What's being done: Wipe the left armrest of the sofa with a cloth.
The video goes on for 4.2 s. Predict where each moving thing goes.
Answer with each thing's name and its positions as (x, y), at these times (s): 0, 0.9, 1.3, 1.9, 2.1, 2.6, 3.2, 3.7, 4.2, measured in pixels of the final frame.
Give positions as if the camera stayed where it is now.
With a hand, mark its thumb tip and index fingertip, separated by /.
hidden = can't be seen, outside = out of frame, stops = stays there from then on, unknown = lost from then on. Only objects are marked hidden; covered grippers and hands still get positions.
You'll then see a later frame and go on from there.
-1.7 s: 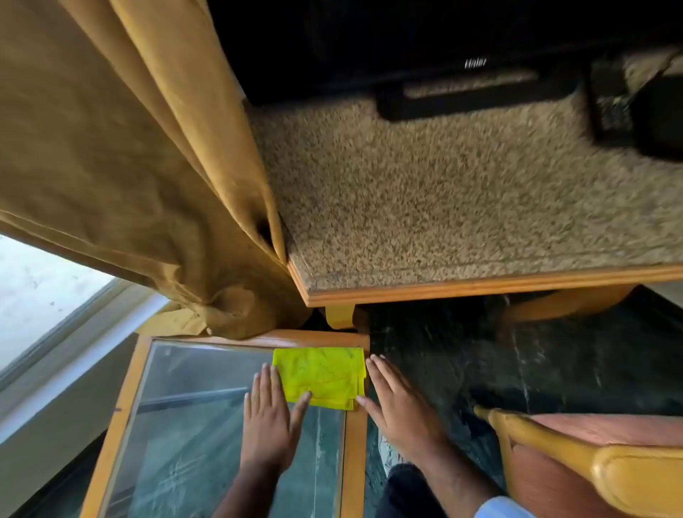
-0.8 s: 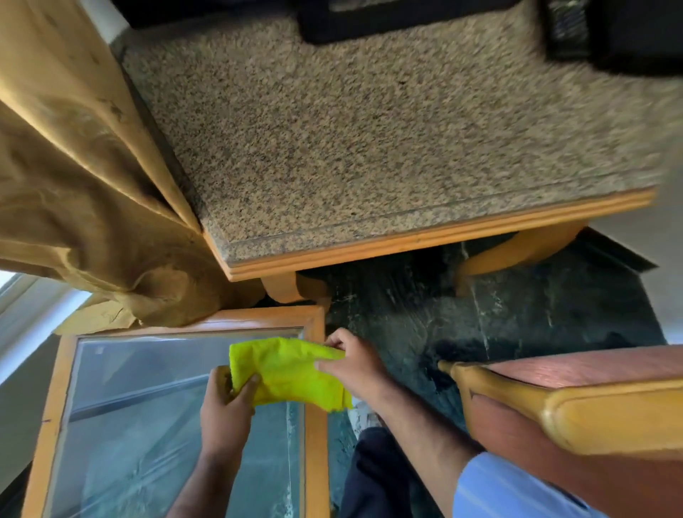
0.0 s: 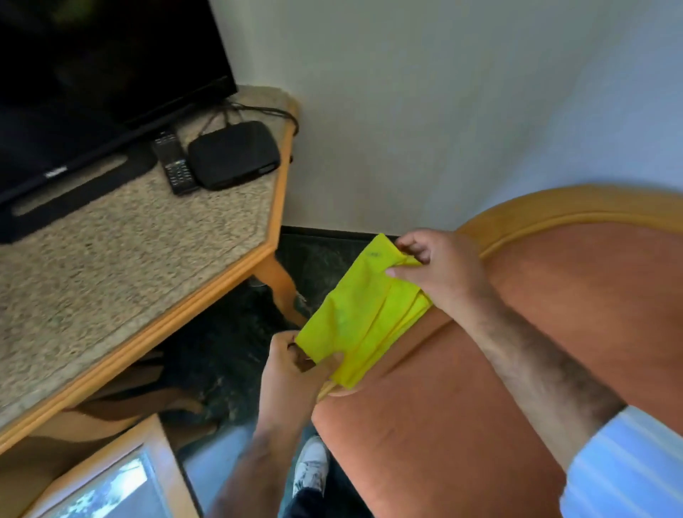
folded yellow cloth: (363, 310) (381, 282) (390, 294) (382, 324) (371, 332) (367, 338) (387, 322) (389, 323) (404, 303)
left hand: (345, 355)/(313, 334) (380, 300)/(372, 274) (395, 321)/(397, 301) (363, 358)/(371, 324) (357, 360)/(362, 326) (351, 366)/(360, 333) (381, 353)/(386, 319) (365, 358)/(371, 323) (381, 312)/(376, 281)
right hand: (386, 275)/(390, 252) (438, 227)/(448, 232) (438, 229)/(449, 227) (430, 247)/(441, 220) (429, 246)/(438, 220) (434, 246)/(440, 223) (434, 245)/(440, 223) (433, 247)/(440, 224) (434, 245)/(441, 231)

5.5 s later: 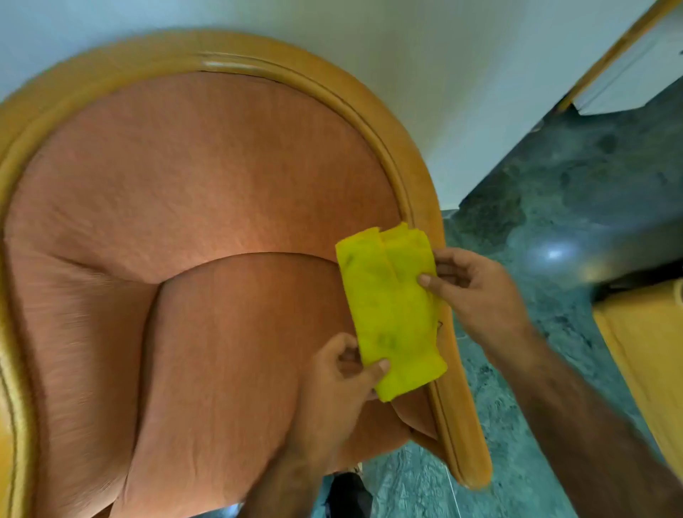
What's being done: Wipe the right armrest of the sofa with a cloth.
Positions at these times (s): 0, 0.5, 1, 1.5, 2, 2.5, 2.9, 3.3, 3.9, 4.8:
folded yellow cloth: (391, 311) (452, 344) (447, 347) (451, 286) (444, 312) (446, 343) (451, 359) (450, 295) (446, 285) (449, 373)
left hand: (386, 366)/(381, 361) (460, 375)/(427, 366) (431, 261)/(445, 220) (437, 258)/(450, 219) (440, 263)/(453, 220) (442, 264)/(452, 218) (439, 265)/(451, 219) (445, 264)/(452, 218) stops
right hand: (418, 281)/(419, 257) (463, 320)/(476, 299) (428, 384)/(438, 352) (426, 321)/(438, 295) (421, 345)/(428, 316) (410, 366)/(429, 333) (425, 407)/(440, 369) (412, 332)/(437, 300) (406, 324)/(426, 292) (421, 415)/(434, 378)

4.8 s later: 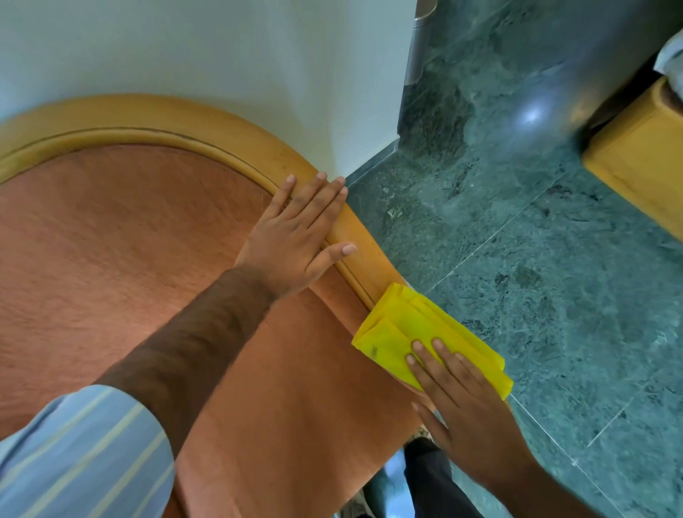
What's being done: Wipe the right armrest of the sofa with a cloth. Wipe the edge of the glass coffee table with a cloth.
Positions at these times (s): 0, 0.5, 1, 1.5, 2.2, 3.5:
folded yellow cloth: (425, 340) (385, 289) (393, 307) (264, 337) outside outside
left hand: (351, 241)/(341, 186) (354, 236)/(334, 187) (360, 290)/(330, 285) (209, 373)/(195, 370) outside outside
right hand: (414, 397)/(411, 352) (369, 344)/(372, 295) (418, 330)/(434, 321) (294, 340)/(293, 312) outside outside

